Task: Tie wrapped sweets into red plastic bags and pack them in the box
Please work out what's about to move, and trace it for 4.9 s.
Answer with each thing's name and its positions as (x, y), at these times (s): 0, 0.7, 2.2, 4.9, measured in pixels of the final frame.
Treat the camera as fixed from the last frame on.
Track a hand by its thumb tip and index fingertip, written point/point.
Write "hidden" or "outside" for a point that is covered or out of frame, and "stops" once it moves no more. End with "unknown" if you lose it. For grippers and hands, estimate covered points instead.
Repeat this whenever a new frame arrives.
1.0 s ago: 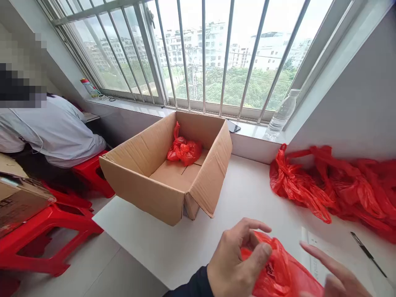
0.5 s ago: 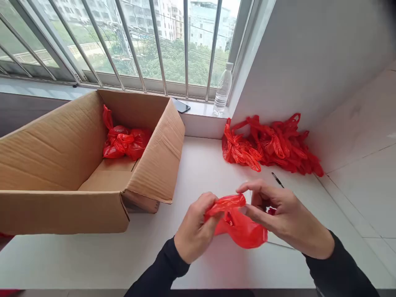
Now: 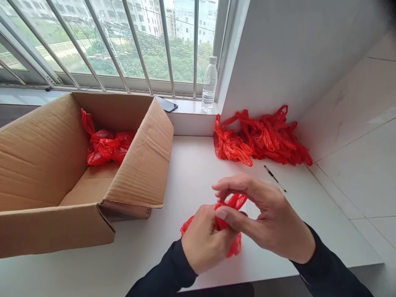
red plastic bag of sweets: (224, 227) (211, 227) (206, 224) hidden
right hand: (223, 205)/(216, 183) (219, 204)/(210, 197) (223, 216)/(220, 208) unknown

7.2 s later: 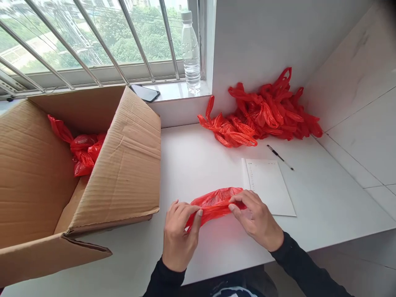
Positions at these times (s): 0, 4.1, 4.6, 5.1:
red plastic bag of sweets: (215, 205) (218, 216) (223, 211) (221, 213)
left hand: (198, 214)/(200, 213) (201, 236)/(191, 206) (204, 232)/(196, 202) (192, 233)/(176, 202)
right hand: (235, 205)/(233, 204) (217, 199)/(219, 204) unknown

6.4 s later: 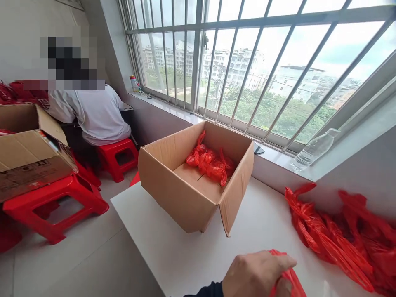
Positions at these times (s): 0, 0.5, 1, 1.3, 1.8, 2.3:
red plastic bag of sweets: (286, 276) (294, 293) outside outside outside outside

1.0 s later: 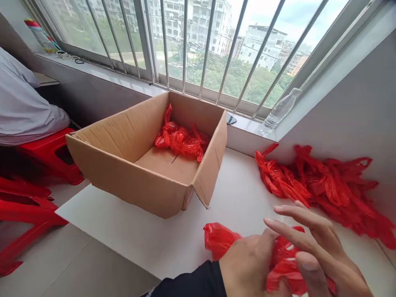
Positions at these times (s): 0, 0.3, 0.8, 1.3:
red plastic bag of sweets: (272, 256) (279, 269) (265, 249) (266, 248)
left hand: (287, 276)/(288, 249) outside (273, 220)/(271, 239) (276, 235)/(271, 239)

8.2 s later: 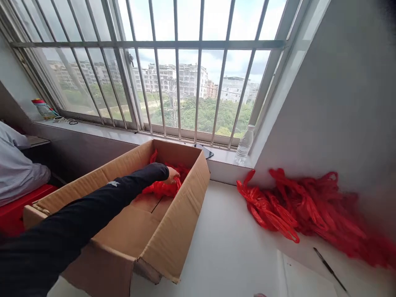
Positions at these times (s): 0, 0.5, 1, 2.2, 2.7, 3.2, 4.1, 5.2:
red plastic bag of sweets: (260, 208) (260, 208) (251, 226) (244, 281) outside outside outside outside
red plastic bag of sweets: hidden (284, 210) (281, 224) (271, 237) stops

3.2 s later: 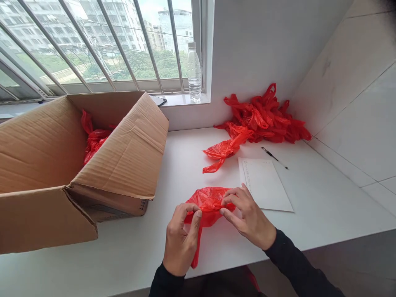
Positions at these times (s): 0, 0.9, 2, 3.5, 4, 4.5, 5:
red plastic bag of sweets: (207, 206) (214, 209) (205, 223) (206, 225) (206, 224) (210, 222) (216, 219)
left hand: (195, 211)/(196, 212) (182, 220)/(187, 213) (181, 220)/(180, 232) (177, 222)/(186, 213) unknown
right hand: (227, 208)/(226, 206) (251, 192)/(249, 193) (225, 218)/(212, 208) (215, 213)/(210, 205) (211, 206)/(205, 202) (235, 203)/(230, 189) (235, 195)/(230, 188)

